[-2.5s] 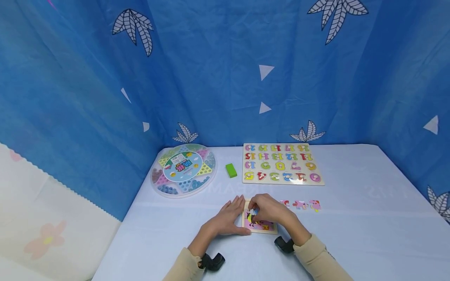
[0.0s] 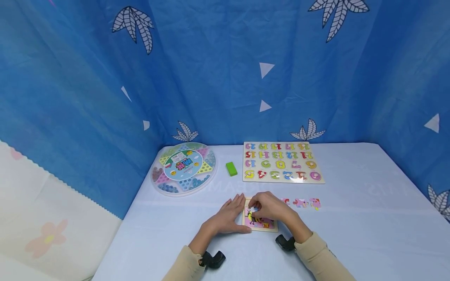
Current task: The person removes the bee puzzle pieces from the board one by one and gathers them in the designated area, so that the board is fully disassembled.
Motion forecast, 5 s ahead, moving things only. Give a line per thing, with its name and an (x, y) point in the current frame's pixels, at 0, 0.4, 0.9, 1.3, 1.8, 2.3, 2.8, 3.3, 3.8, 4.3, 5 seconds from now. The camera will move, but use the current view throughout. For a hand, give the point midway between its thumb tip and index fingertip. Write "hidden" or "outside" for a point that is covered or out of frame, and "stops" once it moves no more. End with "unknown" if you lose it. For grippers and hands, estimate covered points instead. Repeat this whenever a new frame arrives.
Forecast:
pink puzzle edge piece with bee stripes and wing tip: (252, 210) (254, 210) (259, 210) (268, 211) (276, 213) (286, 215) (288, 216) (288, 216) (288, 216) (287, 216) hidden
right hand: (250, 215) (252, 215) (259, 214) (268, 216) (278, 217) (288, 220) (290, 222) (289, 221) (289, 222) (284, 220) (268, 216)

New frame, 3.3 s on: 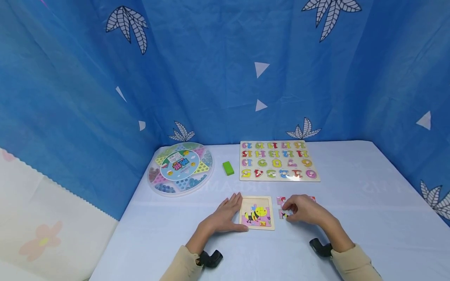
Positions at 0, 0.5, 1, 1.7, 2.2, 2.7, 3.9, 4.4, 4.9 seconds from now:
right hand: (285, 219) (286, 220) (281, 218) (265, 214) (257, 213) stops

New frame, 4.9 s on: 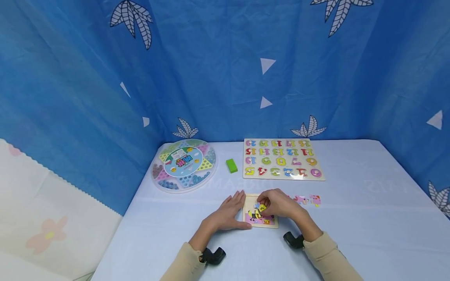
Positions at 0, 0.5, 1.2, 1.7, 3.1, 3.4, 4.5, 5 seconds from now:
puzzle piece with blue wing and striped bee body: (259, 208) (268, 208) (283, 208) (292, 208) (305, 215) (305, 214) (304, 218) hidden
right hand: (259, 212) (268, 210) (282, 211) (293, 213) (306, 218) (306, 217) (288, 212) (275, 213)

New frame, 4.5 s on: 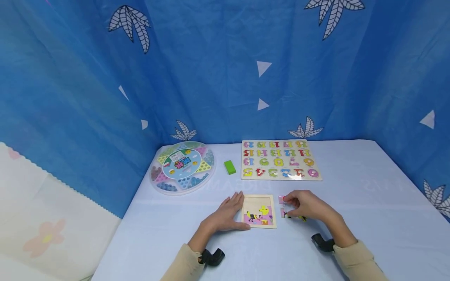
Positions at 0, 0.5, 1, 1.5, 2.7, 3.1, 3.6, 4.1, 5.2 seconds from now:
puzzle piece with yellow bee face: (266, 210) (266, 210) (266, 210) (265, 210) (265, 210) (266, 209) (267, 210) (275, 210) (304, 212)
right hand: (286, 212) (274, 213) (266, 214) (265, 215) (265, 214) (266, 213) (268, 213) (276, 213) (306, 216)

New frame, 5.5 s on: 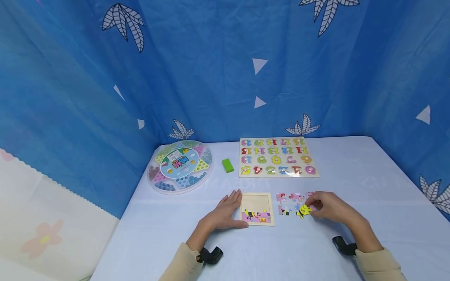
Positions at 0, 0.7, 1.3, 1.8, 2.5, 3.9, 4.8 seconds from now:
right hand: (309, 214) (316, 214) (316, 214) (305, 211) (263, 214) (246, 221) (246, 221)

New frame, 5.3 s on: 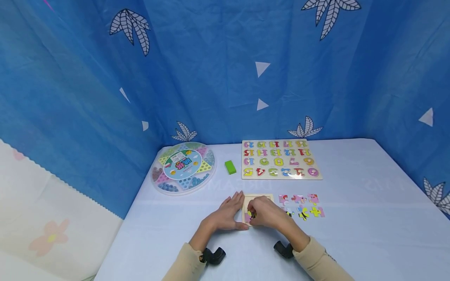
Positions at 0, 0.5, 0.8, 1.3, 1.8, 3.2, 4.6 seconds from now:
pink puzzle corner piece with bee tail: (250, 216) (252, 215) (256, 216) (266, 216) (275, 217) (289, 224) (288, 227)
right hand: (249, 221) (252, 220) (257, 220) (266, 221) (275, 222) (289, 230) (261, 221)

